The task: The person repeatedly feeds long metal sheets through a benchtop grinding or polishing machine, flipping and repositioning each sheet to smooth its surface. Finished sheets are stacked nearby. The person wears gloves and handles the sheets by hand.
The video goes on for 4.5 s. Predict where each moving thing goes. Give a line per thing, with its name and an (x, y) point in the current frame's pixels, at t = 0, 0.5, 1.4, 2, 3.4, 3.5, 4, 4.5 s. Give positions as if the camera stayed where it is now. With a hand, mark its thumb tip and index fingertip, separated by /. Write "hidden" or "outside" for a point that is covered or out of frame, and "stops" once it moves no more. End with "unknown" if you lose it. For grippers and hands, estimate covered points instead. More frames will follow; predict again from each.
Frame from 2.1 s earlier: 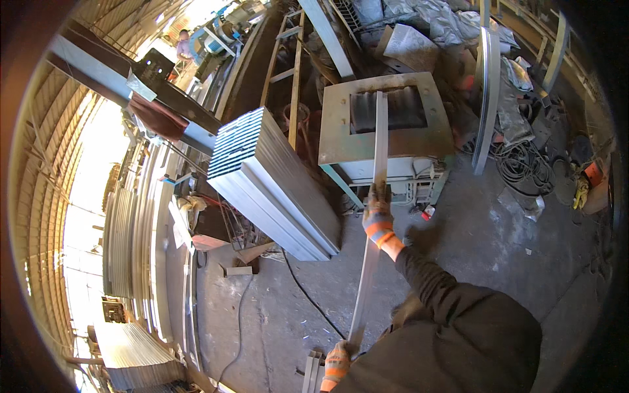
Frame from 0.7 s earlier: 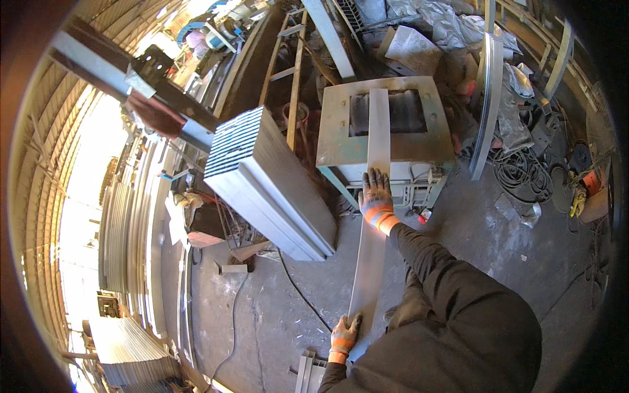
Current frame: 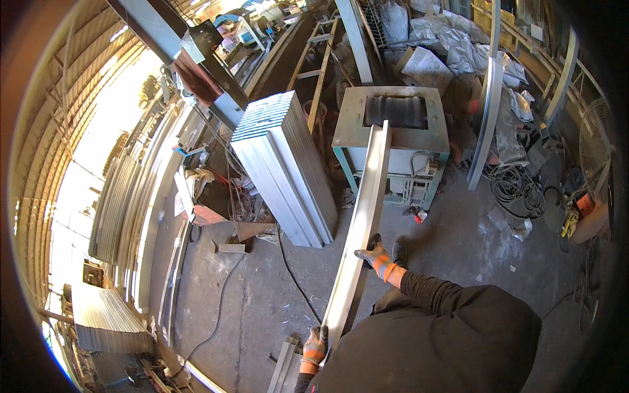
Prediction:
long aluminium profile: (360, 238) (358, 248) (353, 231) (376, 201) (390, 179) (389, 188) (384, 198) (396, 132)
left hand: (329, 330)/(320, 325) (326, 343)/(330, 332) (352, 336)/(325, 320) (351, 316)/(339, 319) (368, 254)/(369, 254) (366, 271)/(367, 267) (369, 294)/(353, 296) (382, 198)/(389, 190)
right hand: (357, 250)/(368, 241) (374, 237)/(357, 244) (352, 228)/(353, 224) (364, 215)/(387, 194) (381, 153)/(387, 140) (378, 168)/(385, 154) (375, 188)/(389, 163) (388, 111)/(391, 97)

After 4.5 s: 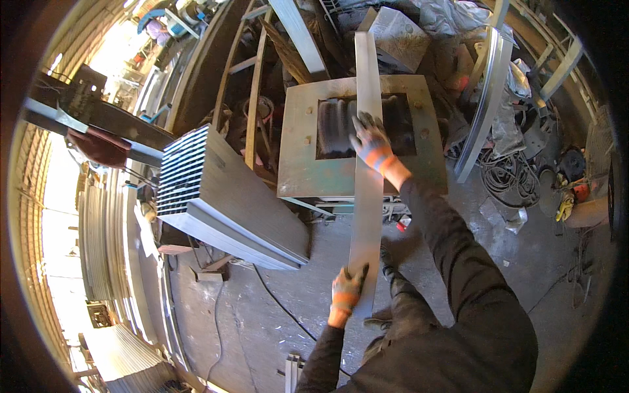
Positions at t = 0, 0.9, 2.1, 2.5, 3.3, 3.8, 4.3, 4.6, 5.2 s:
long aluminium profile: (369, 177) (361, 255) (182, 309) (346, 251) (363, 179) (353, 282) (349, 303) (354, 263) (364, 151)
left hand: (355, 277)/(364, 265) (348, 343)/(343, 342) (287, 389)/(263, 380) (329, 358)/(321, 358) (345, 277)/(345, 280) (331, 367)/(330, 365) (329, 392)/(314, 390) (336, 363)/(332, 359) (357, 247)/(348, 251)
right hand: (353, 137)/(356, 114) (340, 246)/(349, 222) (201, 349)/(193, 329) (340, 191)/(360, 172) (347, 123)/(354, 107) (337, 243)/(346, 221) (343, 268)/(362, 241) (364, 220)/(371, 191) (349, 100)/(355, 87)

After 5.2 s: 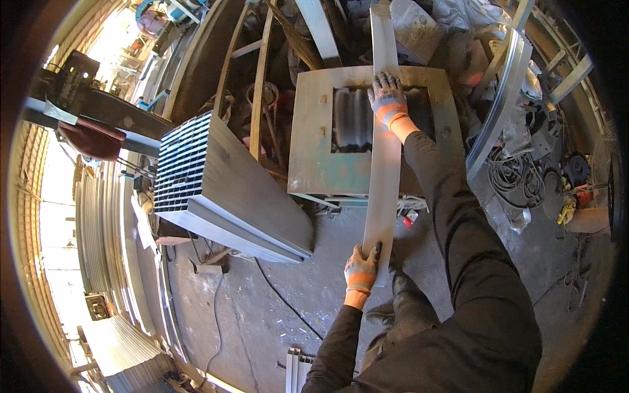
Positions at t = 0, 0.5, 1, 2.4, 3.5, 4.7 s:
long aluminium profile: (386, 147) (375, 236) (360, 310) (379, 280) (340, 323) (256, 215)
left hand: (374, 249)/(364, 252) (353, 336)/(346, 335) (337, 387)/(326, 383) (354, 374)/(346, 371) (314, 385)/(301, 375) (232, 314)/(233, 312)
right hand: (370, 90)/(376, 77) (363, 196)/(374, 175) (345, 292)/(363, 270) (369, 221)/(379, 194) (356, 311)/(340, 299) (251, 231)/(262, 217)

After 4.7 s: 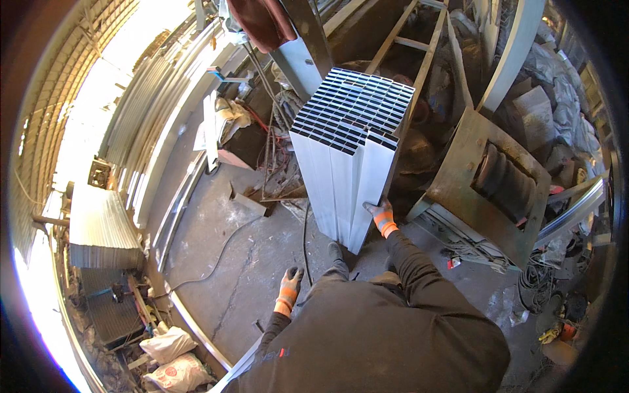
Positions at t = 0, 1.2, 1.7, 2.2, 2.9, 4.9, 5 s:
long aluminium profile: (371, 192) (352, 196) (351, 194) (348, 200) hidden hidden hidden
left hand: (302, 269)/(299, 266) (310, 151)/(308, 145) (308, 150)/(305, 144) (301, 182)/(296, 168) (411, 272)/(406, 273) (468, 319)/(465, 317) (470, 315)/(467, 314)
right hand: (363, 202)/(375, 196) (370, 185)/(387, 182) (366, 184)/(384, 180) (363, 197)/(381, 191) (431, 380)/(434, 379) (593, 256)/(597, 258) (593, 257)/(597, 260)

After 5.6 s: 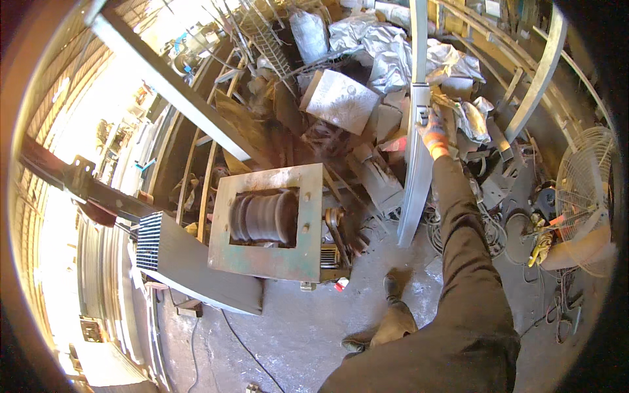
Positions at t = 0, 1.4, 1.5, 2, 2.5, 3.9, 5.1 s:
long aluminium profile: (419, 162) outside (294, 357) (209, 313) (266, 296) (274, 285) (275, 243)
left hand: (322, 374)/(319, 375) (339, 384)/(308, 389) outside outside outside (241, 350)/(251, 358) (241, 305)/(240, 306)
right hand: (414, 124)/(430, 108) outside outside (235, 360)/(230, 351) (239, 330)/(245, 322) (246, 260)/(251, 245) (254, 201)/(263, 191)

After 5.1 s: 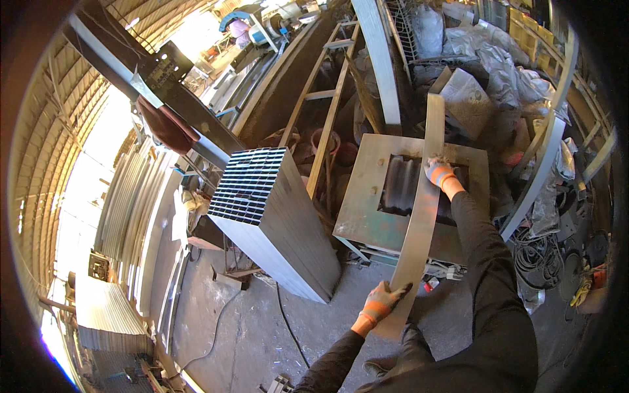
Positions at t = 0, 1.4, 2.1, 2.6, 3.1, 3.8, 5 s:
long aluminium profile: (423, 221) (392, 294) (418, 224) (383, 317) (377, 335) (426, 220) (383, 327)
left hand: (408, 287)/(390, 291) (355, 392)/(340, 383) (394, 320)/(380, 311) outside outside (400, 294)/(410, 282) outside
right hand: (423, 166)/(429, 160) (399, 270)/(408, 249) (420, 181)/(425, 161) (380, 300)/(394, 282) (389, 312)/(399, 292) (417, 165)/(427, 153) (385, 287)/(410, 263)

